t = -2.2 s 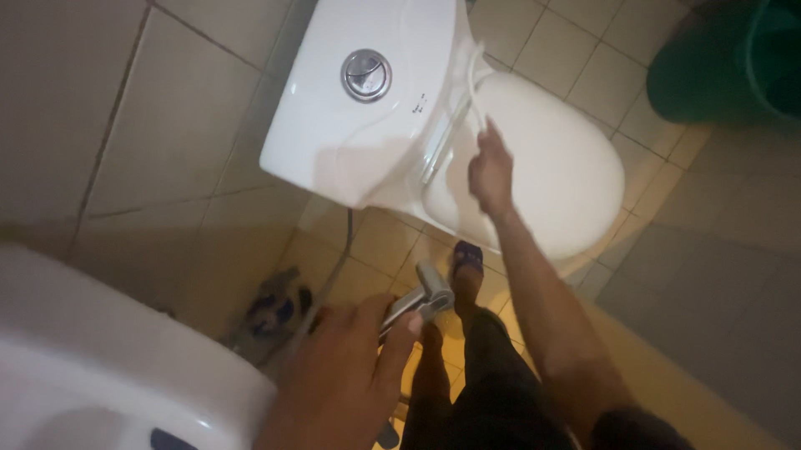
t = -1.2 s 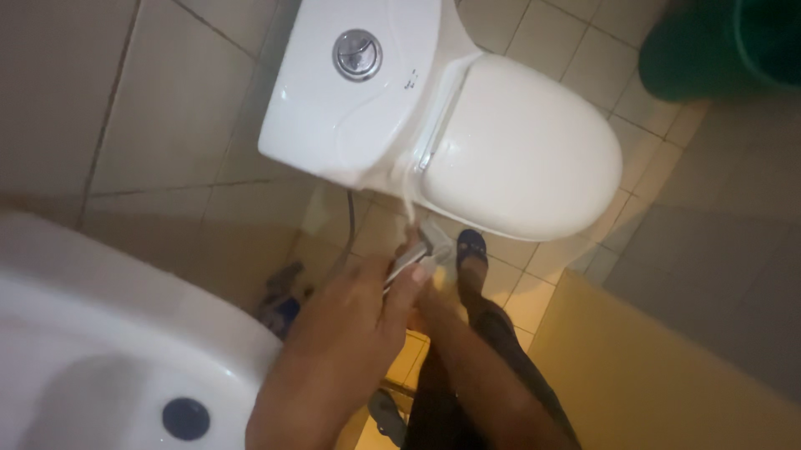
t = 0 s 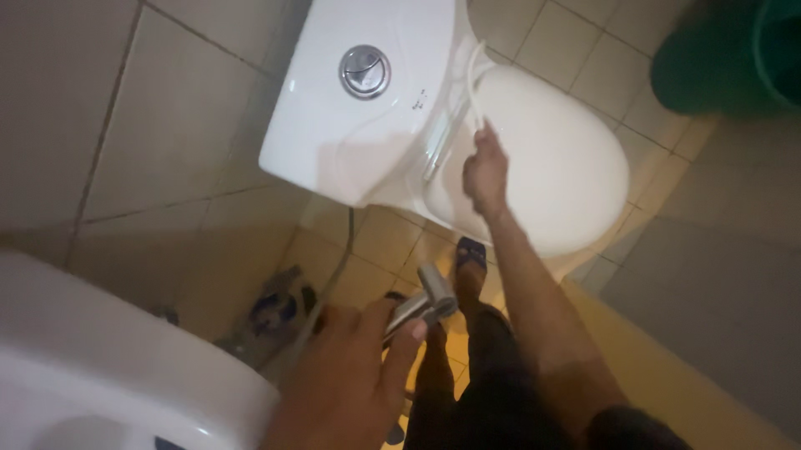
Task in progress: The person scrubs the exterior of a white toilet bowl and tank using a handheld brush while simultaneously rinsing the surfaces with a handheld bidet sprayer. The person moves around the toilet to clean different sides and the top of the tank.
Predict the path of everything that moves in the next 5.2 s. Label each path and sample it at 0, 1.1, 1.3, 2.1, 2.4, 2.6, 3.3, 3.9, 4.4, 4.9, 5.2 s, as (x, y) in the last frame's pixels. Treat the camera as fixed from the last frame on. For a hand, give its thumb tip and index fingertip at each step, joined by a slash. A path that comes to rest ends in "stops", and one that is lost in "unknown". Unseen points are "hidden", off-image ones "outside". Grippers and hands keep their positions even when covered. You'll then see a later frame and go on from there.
white toilet brush: (473, 93) (424, 188) (405, 221) (436, 166) (467, 94) (475, 67) (403, 228) (432, 177) (472, 64) (453, 130) (417, 210)
left hand: (411, 330)/(392, 315) (408, 329)/(392, 323) (409, 326)/(395, 321) (411, 336)/(386, 336) (407, 328)/(387, 322) (410, 324)/(389, 321) (404, 338)/(386, 330) (411, 344)/(386, 348) (407, 325)/(385, 324) (410, 332)/(385, 334) (406, 341)/(386, 340)
right hand: (484, 143)/(485, 123) (424, 222)/(435, 206) (400, 258)/(400, 251) (439, 210)/(438, 198) (476, 134)/(478, 119) (485, 107)/(484, 94) (403, 270)/(399, 254) (434, 224)/(434, 208) (485, 106)/(481, 92) (457, 171)/(459, 155) (417, 253)/(415, 236)

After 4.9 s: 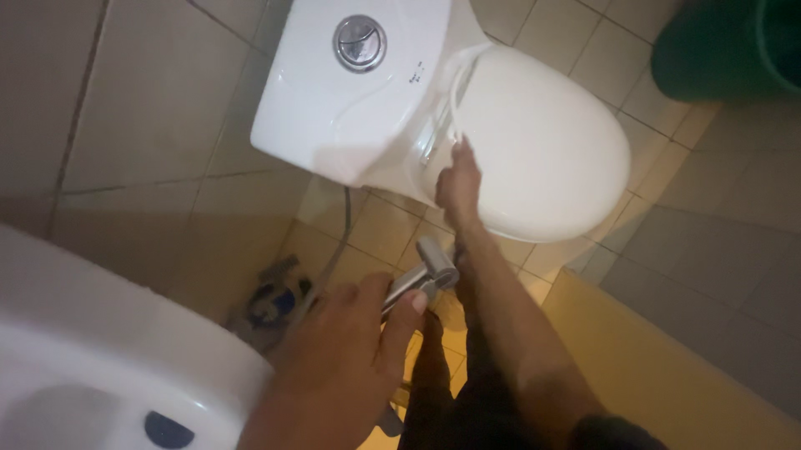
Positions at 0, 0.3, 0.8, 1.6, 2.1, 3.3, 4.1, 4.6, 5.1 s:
white toilet brush: (453, 108) (416, 191) (401, 213) (469, 53) (482, 32) (403, 200) (399, 210) (421, 222) (398, 214)
chrome bidet sprayer: (421, 274) (419, 282) (423, 282) (415, 284) (422, 277) (423, 282) (430, 293) (424, 282) (413, 267)
left hand: (413, 299)/(387, 306) (409, 308)/(388, 311) (417, 311)/(392, 306) (411, 310)/(389, 298) (413, 309)/(391, 280) (414, 304)/(390, 315) (413, 312)/(395, 330) (417, 305)/(388, 284) (406, 294)/(382, 314)
right hand: (457, 149)/(459, 134) (417, 235)/(415, 218) (409, 261)/(401, 245) (485, 103)/(484, 82) (492, 67)/(485, 57) (393, 252)/(391, 237) (406, 254)/(398, 249) (425, 231)/(426, 221) (412, 244)/(410, 238)

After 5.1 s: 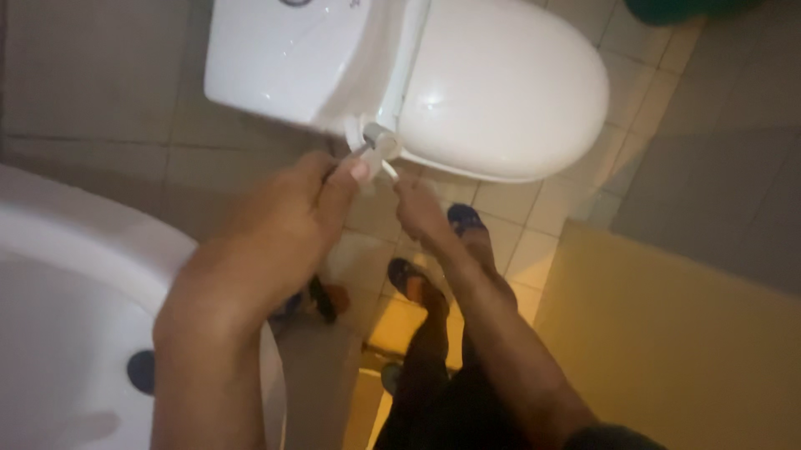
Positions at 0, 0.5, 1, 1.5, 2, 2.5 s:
white toilet brush: (382, 162) (385, 146) (394, 142) (391, 143) hidden hidden
chrome bidet sprayer: (370, 148) (400, 152) (391, 148) (381, 145) (378, 116) (375, 121)
left hand: (362, 169)/(350, 212) (378, 158)/(369, 187) (381, 149)/(362, 193) (373, 153)/(357, 202) (372, 128)/(366, 175) (367, 144)/(370, 181)
right hand: (399, 190)/(397, 188) (407, 177)/(394, 185) (404, 177)/(394, 182) (404, 161)/(397, 170) (388, 189)/(387, 180) (408, 167)/(407, 153)

